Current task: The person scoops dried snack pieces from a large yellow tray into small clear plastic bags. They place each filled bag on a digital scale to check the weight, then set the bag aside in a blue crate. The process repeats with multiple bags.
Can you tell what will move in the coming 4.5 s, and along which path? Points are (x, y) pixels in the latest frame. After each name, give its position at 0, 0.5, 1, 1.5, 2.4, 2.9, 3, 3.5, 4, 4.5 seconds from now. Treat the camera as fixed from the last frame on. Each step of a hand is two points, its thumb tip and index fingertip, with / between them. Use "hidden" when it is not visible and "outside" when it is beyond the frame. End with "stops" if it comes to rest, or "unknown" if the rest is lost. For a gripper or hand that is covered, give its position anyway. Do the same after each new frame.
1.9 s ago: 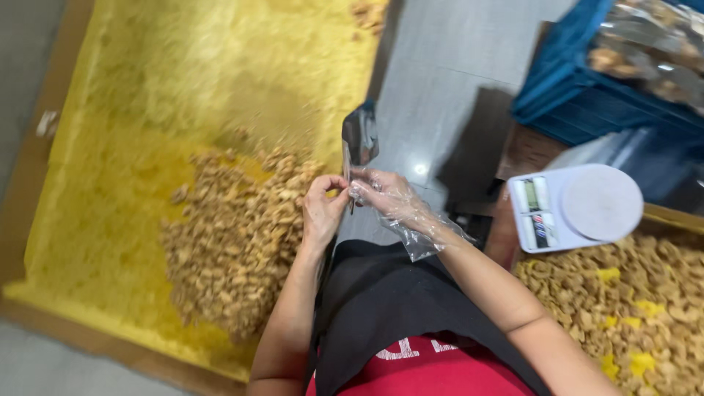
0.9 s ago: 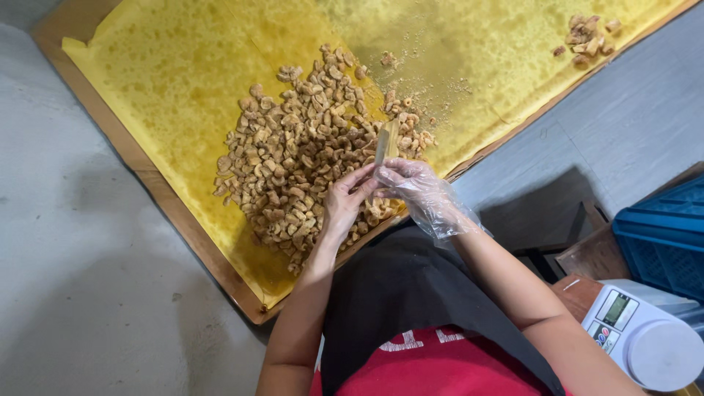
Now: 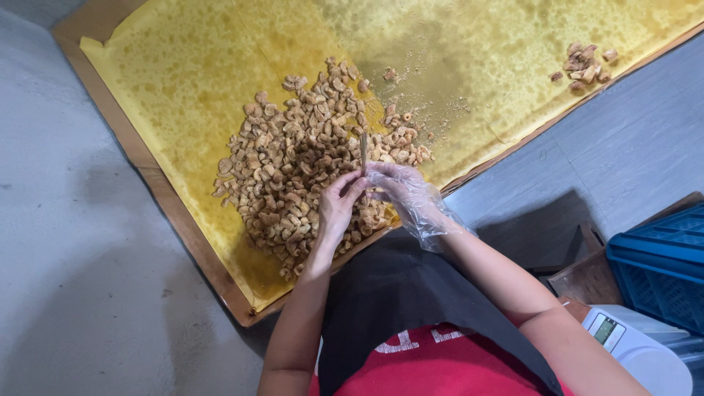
clear plastic pouch with silver back: (365, 156) (373, 146) (371, 141) (378, 143) (380, 149) (385, 151) (390, 150) (389, 152) (379, 157) (374, 147)
left hand: (366, 181)/(362, 171) (353, 173)/(356, 166) (366, 176)/(365, 166) (370, 180)/(362, 164) (367, 179)/(360, 167) (372, 182)/(367, 169) (371, 184)/(369, 174) (370, 175)/(371, 164) (363, 177)/(360, 153) (326, 146)/(315, 121)
right hand: (370, 177)/(363, 169) (368, 171)/(361, 161) (370, 164)/(362, 161) (370, 166)/(362, 164) (372, 170)/(364, 165) (375, 175)/(376, 181) (373, 171)/(370, 177) (377, 173)/(373, 173) (381, 156)/(381, 156) (386, 162)/(375, 137)

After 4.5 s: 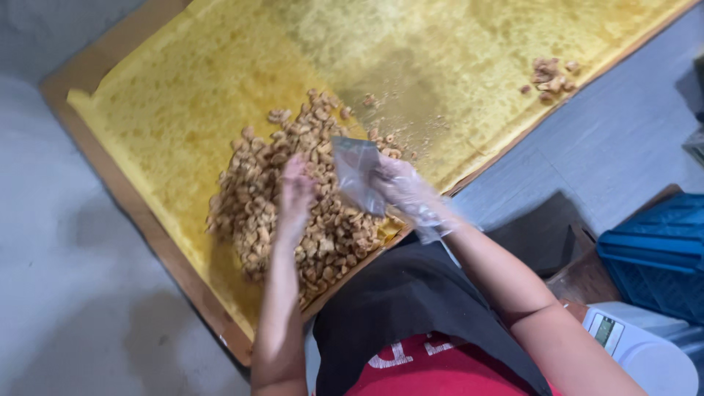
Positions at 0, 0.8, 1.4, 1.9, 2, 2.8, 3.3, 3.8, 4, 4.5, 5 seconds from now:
clear plastic pouch with silver back: (359, 174) (349, 175) (367, 178) (373, 181) (373, 180) (368, 182) (371, 184) (366, 193) (372, 193) (351, 158) (269, 220)
left hand: (313, 177)/(301, 153) (299, 170)/(300, 161) (315, 175)/(311, 175) (312, 184)/(307, 171) (314, 185)/(306, 169) (300, 200)/(302, 188) (309, 195)/(312, 186) (305, 192)/(311, 200) (299, 185)/(310, 185) (334, 178)/(348, 166) (257, 241)/(249, 209)
right hand: (371, 187)/(359, 164) (391, 189)/(386, 192) (409, 188)/(403, 184) (417, 186)/(412, 182) (415, 184)/(412, 182) (416, 180)/(412, 180) (417, 184)/(412, 184) (416, 191)/(412, 197) (421, 177)/(413, 172) (350, 158)/(344, 150) (330, 239)/(311, 198)

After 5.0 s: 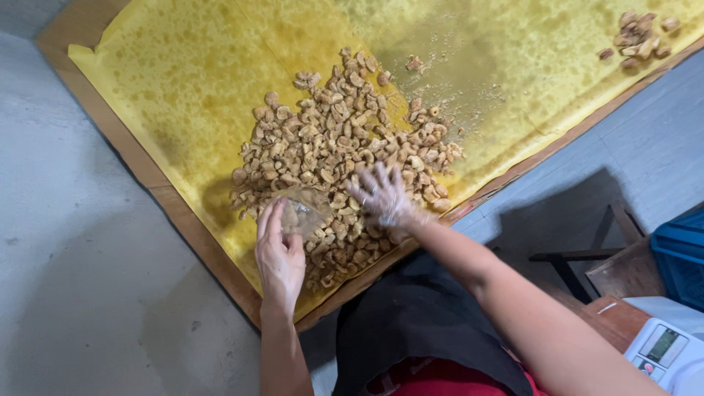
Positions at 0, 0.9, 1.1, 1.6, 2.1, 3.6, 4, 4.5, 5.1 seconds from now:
clear plastic pouch with silver back: (303, 213) (299, 218) (316, 211) (396, 167) (407, 165) (335, 176) (398, 156) (407, 151) (385, 189)
handful of dried snack pieces: hidden (387, 187) (387, 177) (412, 151) hidden hidden hidden hidden hidden
handful of dried snack pieces: hidden hidden hidden hidden hidden (416, 174) (435, 125) hidden hidden
left hand: (290, 237)/(281, 201) (285, 247)/(273, 208) (302, 239)/(289, 197) (406, 187)/(381, 146) (414, 180)/(392, 140) (335, 199)/(315, 160) (405, 167)/(379, 127) (416, 166)/(394, 126) (372, 202)/(374, 156)
right hand: (364, 228)/(343, 182) (384, 201)/(376, 192) (381, 188)/(378, 178) (452, 138)/(427, 133) (444, 122)/(433, 100) (408, 190)/(415, 167) (461, 124)/(454, 93) (449, 129)/(461, 109) (476, 126)/(484, 120)

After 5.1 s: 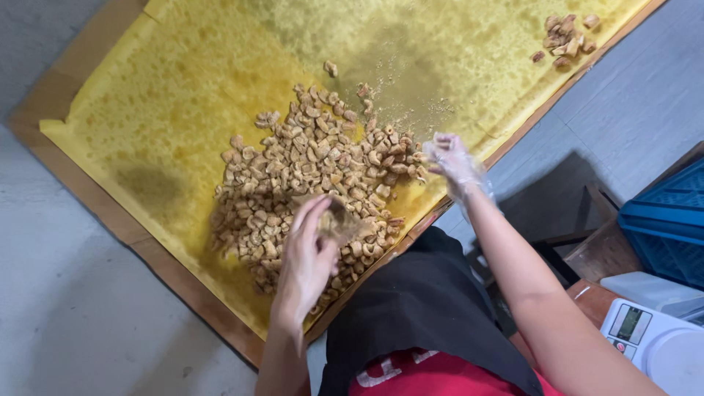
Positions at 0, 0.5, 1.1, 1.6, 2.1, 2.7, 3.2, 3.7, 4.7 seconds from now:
clear plastic pouch with silver back: (339, 222) (296, 215) (298, 218) (358, 184) (353, 189) (305, 221) (312, 211) (308, 175) (335, 192)
handful of dried snack pieces: hidden hidden (385, 177) (361, 169) hidden hidden hidden hidden hidden
left hand: (328, 236)/(325, 193) (285, 235)/(276, 202) (290, 243)/(287, 201) (364, 194)/(332, 161) (347, 203)/(338, 175) (299, 228)/(287, 193) (300, 233)/(290, 198) (308, 189)/(298, 146) (329, 204)/(330, 171)
right hand: (425, 145)/(433, 137) (360, 171)/(381, 121) (378, 192)/(379, 171) (378, 163)/(364, 143) (386, 144)/(386, 126) (433, 160)/(438, 153) (378, 154)/(366, 128) (386, 172)/(367, 149) (441, 188)/(439, 170)

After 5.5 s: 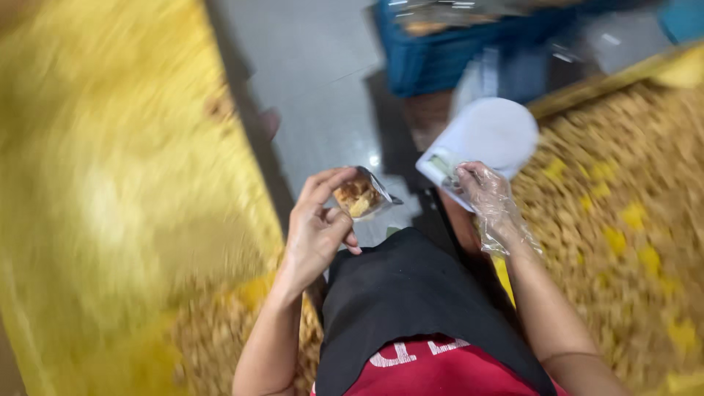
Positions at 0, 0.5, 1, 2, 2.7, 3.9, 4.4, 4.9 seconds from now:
clear plastic pouch with silver back: (362, 194) (530, 114) (538, 111) (536, 111) (536, 111) (505, 183) (498, 180) (458, 222)
left hand: (345, 214)/(354, 174) (515, 99)/(551, 82) (538, 92)/(555, 80) (622, 37)/(592, 34) (567, 81)/(640, 57) (542, 138)/(562, 134) (566, 126)/(571, 149) (515, 182)/(519, 216)
right hand: (464, 178)/(462, 177) (531, 273)/(531, 270) (469, 251)/(472, 252) (453, 217)/(455, 223) (453, 182)/(457, 188) (422, 205)/(440, 205) (417, 196)/(430, 210) (402, 231)/(407, 242)

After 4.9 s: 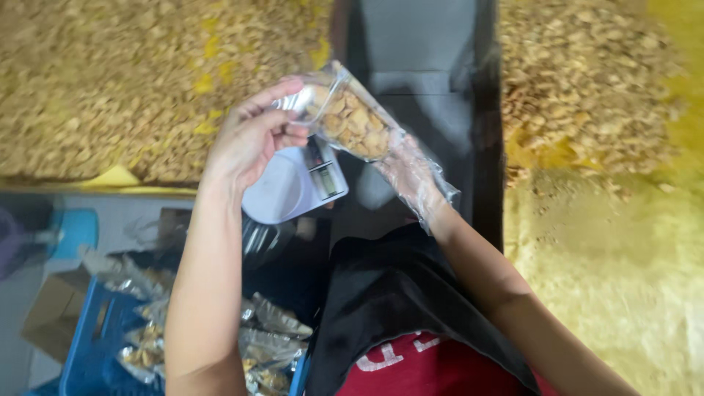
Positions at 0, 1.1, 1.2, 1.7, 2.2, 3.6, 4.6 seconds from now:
clear plastic pouch with silver back: (345, 114) (417, 124) (421, 127) (436, 134) (456, 129) (230, 172) (240, 143)
few dried snack pieces: hidden (510, 181) (510, 181) (508, 182) (478, 115) hidden hidden
left hand: (290, 111)/(300, 83) (401, 129)/(411, 104) (404, 130)/(412, 106) (422, 139)/(430, 115) (437, 134)/(457, 108) (137, 213)/(99, 206) (183, 135)/(173, 151)
right hand: (393, 139)/(392, 130) (539, 155)/(524, 154) (534, 168)/(523, 166) (510, 185)/(504, 197) (496, 127)/(491, 108) (375, 115)/(371, 112) (331, 151)/(316, 161)

